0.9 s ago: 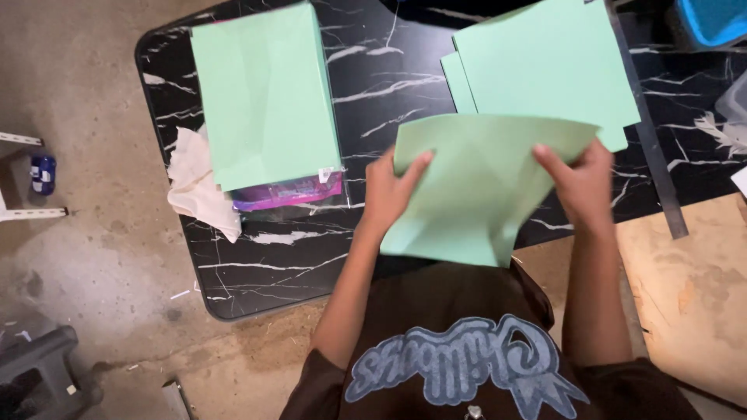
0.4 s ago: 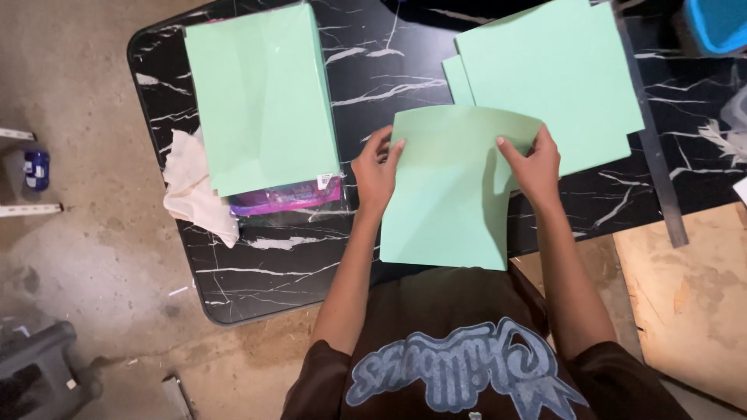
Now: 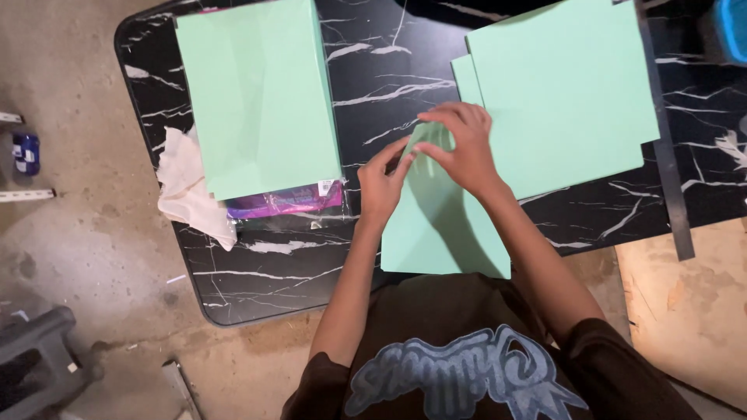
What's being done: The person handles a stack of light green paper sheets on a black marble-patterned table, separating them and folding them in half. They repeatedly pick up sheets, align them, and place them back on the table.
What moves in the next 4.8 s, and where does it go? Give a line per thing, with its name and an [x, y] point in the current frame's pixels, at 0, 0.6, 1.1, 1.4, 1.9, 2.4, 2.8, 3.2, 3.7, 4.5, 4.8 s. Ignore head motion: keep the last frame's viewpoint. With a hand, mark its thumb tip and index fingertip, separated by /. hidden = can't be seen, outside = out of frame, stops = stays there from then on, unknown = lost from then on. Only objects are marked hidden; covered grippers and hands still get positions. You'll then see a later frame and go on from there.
bunch of light green paper sheets: [444, 201] [437, 191] [437, 188] [437, 189] [434, 183] stops
left hand: [412, 156]/[405, 134] [389, 145]/[391, 128] [398, 147]/[392, 131] [403, 153]/[405, 136] [404, 140]/[394, 137] [402, 146]/[403, 130] [401, 139]/[396, 131] [399, 151]/[402, 130] [407, 140]/[398, 129] [387, 153]/[396, 116] [387, 153]/[385, 104]
right hand: [420, 148]/[426, 117] [450, 135]/[433, 118] [443, 147]/[437, 138] [420, 144]/[413, 125] [443, 147]/[436, 135] [432, 136]/[427, 128] [442, 144]/[437, 136] [421, 142]/[417, 137] [433, 154]/[425, 139] [417, 134]/[416, 105] [417, 137]/[411, 116]

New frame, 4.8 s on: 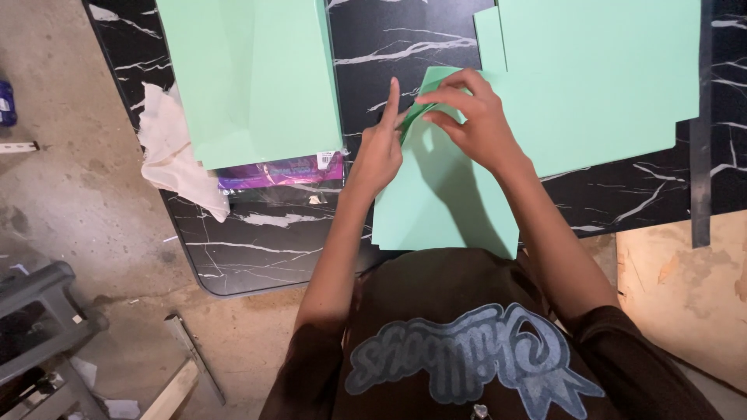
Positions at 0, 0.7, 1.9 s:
left hand: [391, 133]/[391, 77] [405, 123]/[402, 116] [410, 138]/[423, 105]
right hand: [426, 119]/[421, 96] [430, 126]/[424, 81] [461, 126]/[461, 117]

